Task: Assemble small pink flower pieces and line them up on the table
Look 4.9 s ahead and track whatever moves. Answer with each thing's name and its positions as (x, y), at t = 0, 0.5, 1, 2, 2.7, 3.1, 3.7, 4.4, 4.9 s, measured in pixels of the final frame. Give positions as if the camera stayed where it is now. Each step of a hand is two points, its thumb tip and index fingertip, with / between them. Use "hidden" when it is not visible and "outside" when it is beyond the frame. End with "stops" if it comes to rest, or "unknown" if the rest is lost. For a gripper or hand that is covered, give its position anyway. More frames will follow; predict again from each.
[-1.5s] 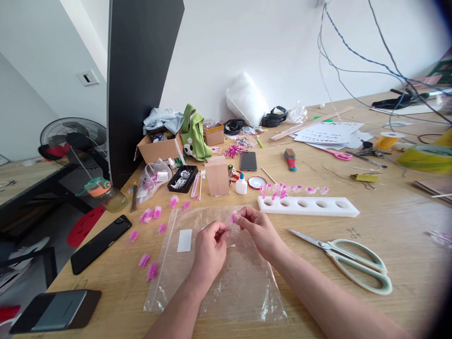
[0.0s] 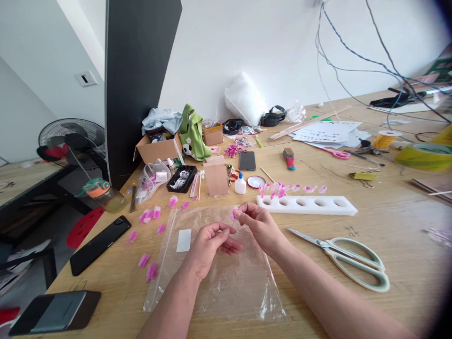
pink flower piece: (234, 214) (236, 212) (236, 212) (231, 222) (228, 224) (228, 223) (215, 212) (211, 212) (203, 208)
left hand: (232, 228)/(235, 234) (235, 232)/(232, 234) (235, 232)/(232, 234) (230, 228)/(229, 231) (235, 233)/(232, 236) (231, 231)/(228, 235) (220, 220)/(218, 225) (218, 220)/(214, 224) (211, 215)/(208, 220)
right hand: (235, 211)/(239, 218) (237, 210)/(240, 216) (237, 208)/(240, 215) (232, 219)/(237, 226) (229, 222)/(233, 228) (233, 211)/(234, 225) (220, 234)/(222, 241) (223, 238)/(224, 243) (222, 234)/(226, 241)

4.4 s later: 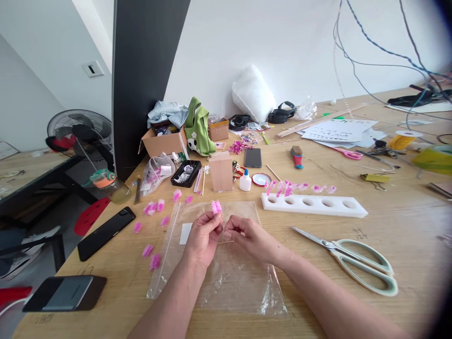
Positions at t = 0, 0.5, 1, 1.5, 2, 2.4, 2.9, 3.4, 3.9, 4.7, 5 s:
pink flower piece: (216, 207) (208, 203) (215, 206) (211, 207) (209, 206) (211, 207) (213, 209) (207, 205) (209, 205) (215, 207) (212, 205)
right hand: (227, 233)/(227, 238) (226, 229)/(230, 237) (223, 234)/(226, 240) (228, 232)/(226, 240) (225, 232)/(225, 236) (226, 231)/(224, 231) (228, 228)/(226, 237) (229, 218)/(225, 227) (217, 232)/(221, 238) (222, 234)/(227, 239) (224, 232)/(228, 237)

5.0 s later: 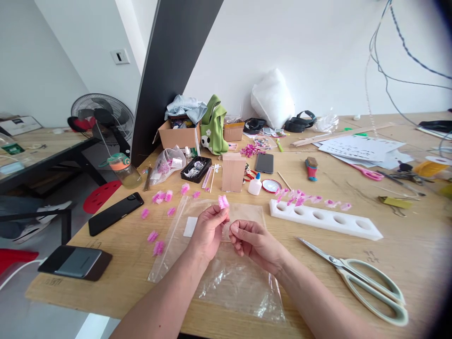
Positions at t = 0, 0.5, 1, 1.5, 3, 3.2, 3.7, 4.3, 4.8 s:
pink flower piece: (223, 202) (224, 203) (217, 198) (216, 198) (215, 196) (188, 193) (145, 231) stops
left hand: (229, 209)/(226, 215) (229, 209)/(226, 217) (224, 206)/(221, 209) (223, 206)/(221, 209) (219, 204)/(216, 209) (192, 204)/(189, 208) (135, 240)/(140, 242) (137, 241)/(141, 243) (131, 239)/(137, 240)
right hand: (233, 230)/(235, 236) (232, 229)/(231, 238) (235, 225)/(234, 235) (238, 223)/(239, 228) (225, 236)/(230, 247) (228, 233)/(233, 245) stops

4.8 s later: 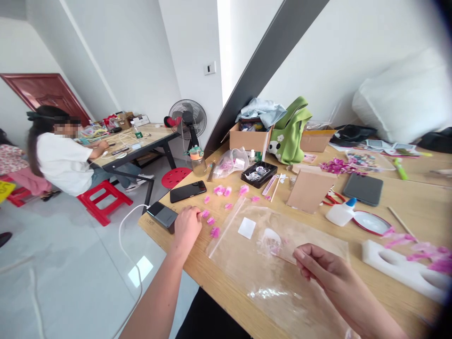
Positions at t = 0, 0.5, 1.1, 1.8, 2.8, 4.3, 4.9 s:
pink flower piece: (207, 200) (206, 199) (233, 186) (314, 216) (311, 217) (331, 235) (324, 235)
left hand: (198, 215)/(201, 218) (202, 205)/(202, 206) (235, 195)/(233, 195) (325, 230)/(316, 232) (320, 228)/(311, 227) (340, 247)/(334, 251) (332, 237)/(326, 241)
right hand: (296, 250)/(299, 270) (299, 249)/(301, 268) (310, 244)/(308, 256) (323, 237)/(315, 248) (319, 239)/(311, 245) (346, 237)/(337, 250) (338, 238)/(330, 250)

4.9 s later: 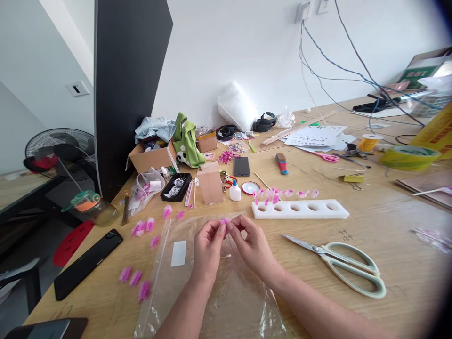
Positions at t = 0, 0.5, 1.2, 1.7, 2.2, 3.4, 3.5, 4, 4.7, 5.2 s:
left hand: (226, 224)/(227, 227) (225, 225)/(227, 229) (224, 222)/(226, 230) (222, 224)/(223, 231) (221, 222)/(224, 229) (222, 232)/(233, 224) (224, 232)/(232, 225) (221, 227)/(223, 227) stops
right hand: (228, 222)/(230, 234) (227, 223)/(228, 226) (230, 222)/(231, 232) (227, 223)/(228, 236) (225, 224)/(227, 237) (232, 219)/(237, 230) (231, 219)/(236, 231) (240, 210)/(237, 225) (227, 224)/(223, 225) (228, 224)/(228, 227)

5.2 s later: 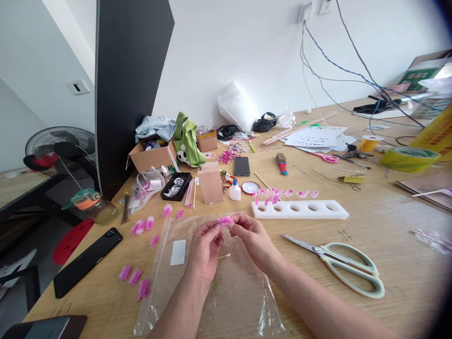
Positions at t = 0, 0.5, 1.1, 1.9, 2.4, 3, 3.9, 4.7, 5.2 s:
pink flower piece: (225, 220) (228, 231) (227, 240) (223, 235) stops
left hand: (222, 226)/(221, 222) (204, 214)/(219, 226) (230, 233)/(228, 243) (225, 228)/(225, 234) (225, 225)/(224, 238) (225, 227)/(223, 233) stops
right hand: (228, 223)/(228, 226) (232, 232)/(230, 235) (231, 238)/(231, 244) (226, 229)/(229, 238) (228, 232)/(230, 238) (224, 229)/(230, 238) (225, 230)/(227, 236) (231, 222)/(231, 236) (227, 228)/(228, 234)

